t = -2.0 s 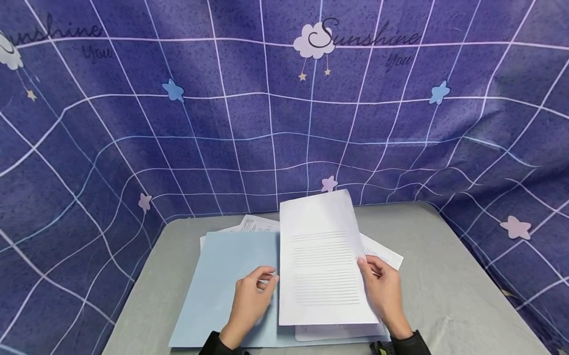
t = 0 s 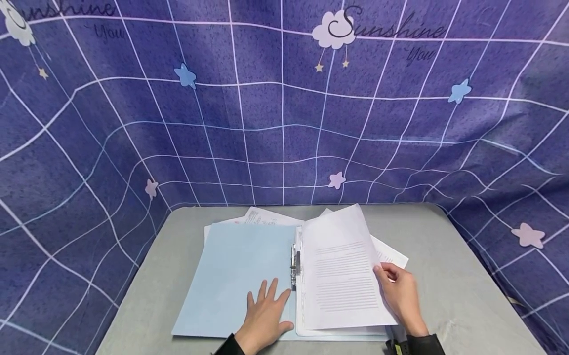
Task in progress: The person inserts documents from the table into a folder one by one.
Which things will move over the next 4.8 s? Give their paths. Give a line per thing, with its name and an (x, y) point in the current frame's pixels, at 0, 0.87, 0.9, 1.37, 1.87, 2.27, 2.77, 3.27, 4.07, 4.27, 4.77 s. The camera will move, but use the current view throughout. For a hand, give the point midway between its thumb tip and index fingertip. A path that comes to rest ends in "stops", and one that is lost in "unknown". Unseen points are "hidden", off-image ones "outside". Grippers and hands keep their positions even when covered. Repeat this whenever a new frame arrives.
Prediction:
right hand: (370, 268) (362, 269) (362, 269) (362, 274) (362, 278) (366, 277) (341, 274) (326, 293) stops

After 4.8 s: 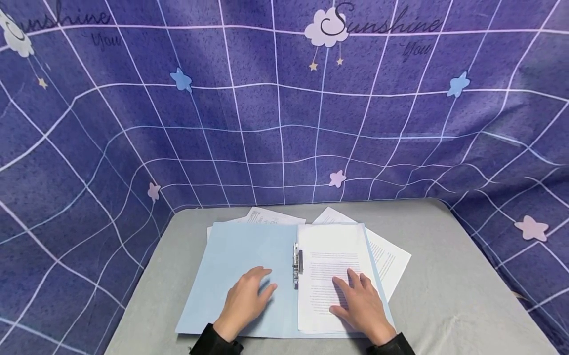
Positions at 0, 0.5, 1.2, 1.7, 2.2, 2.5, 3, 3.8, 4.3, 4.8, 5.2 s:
drawing sheet with red stamps: (235, 221) (235, 221) (235, 221) (235, 221) (235, 221) (235, 221) (235, 221) (235, 221) (234, 221) (231, 221) (211, 219)
left hand: (267, 278) (247, 267) (205, 246) (193, 235) (194, 227) (199, 231) (203, 233) (202, 236) (203, 230) (204, 235) (197, 229)

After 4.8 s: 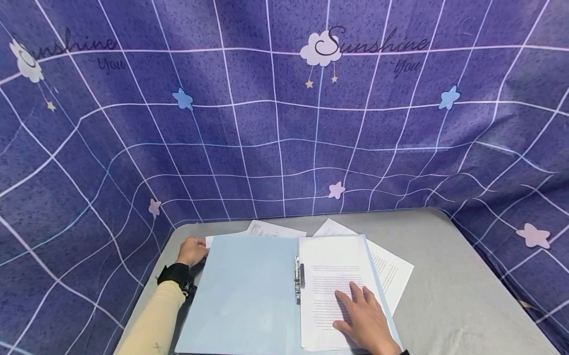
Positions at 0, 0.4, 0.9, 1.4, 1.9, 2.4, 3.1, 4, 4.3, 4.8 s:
drawing sheet with red stamps: (231, 234) (212, 232) (199, 259) (191, 255) (197, 233) (220, 222) (267, 254) (303, 287) (306, 289) (312, 289)
left hand: (204, 248) (198, 243) (179, 224) (172, 208) (170, 192) (179, 185) (219, 210) (255, 238) (257, 241) (262, 243)
right hand: (331, 309) (330, 309) (330, 309) (331, 309) (330, 309) (331, 309) (332, 307) (334, 279) (335, 282) (342, 282)

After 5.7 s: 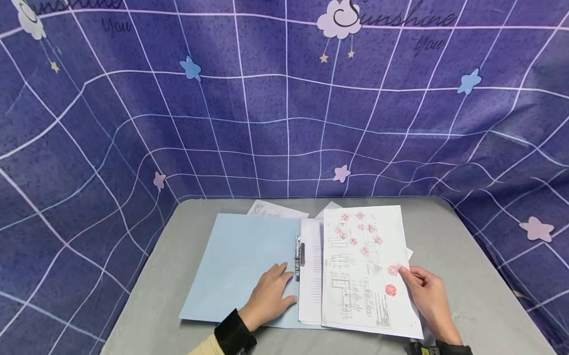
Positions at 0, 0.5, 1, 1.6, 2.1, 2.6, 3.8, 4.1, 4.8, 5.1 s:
drawing sheet with red stamps: (367, 267) (370, 272) (353, 265) (338, 267) (337, 270) stops
right hand: (394, 269) (399, 274) (380, 266) (364, 265) (362, 270) (358, 269) (359, 272) (359, 271) (377, 258) (384, 248)

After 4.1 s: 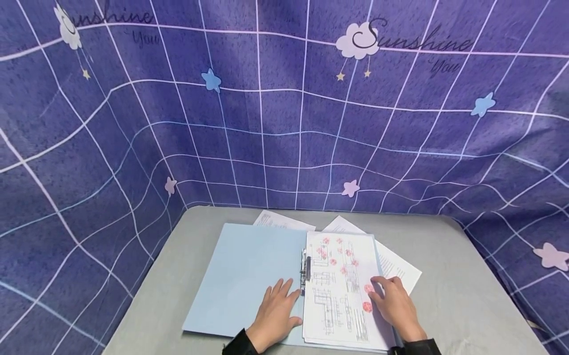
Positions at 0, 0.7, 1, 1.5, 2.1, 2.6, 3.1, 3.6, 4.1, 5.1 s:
text sheet with red lines: (395, 265) (395, 265) (395, 265) (395, 265) (395, 265) (395, 265) (378, 270) (382, 271) (390, 267) (431, 255)
right hand: (366, 287) (385, 275) (393, 265) (390, 254) (380, 252) (379, 253) (380, 254) (384, 252) (414, 246) (484, 252)

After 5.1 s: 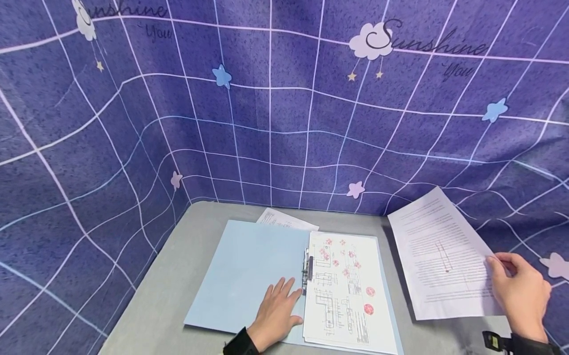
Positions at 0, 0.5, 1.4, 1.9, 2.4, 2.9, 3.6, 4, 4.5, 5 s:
text sheet with red lines: (442, 257) (436, 258) (387, 268) (363, 271) (355, 273) (351, 275) (348, 281) stops
right hand: (490, 258) (483, 263) (425, 274) (399, 274) (389, 277) (384, 281) (381, 285) (381, 287) (373, 298) (372, 299)

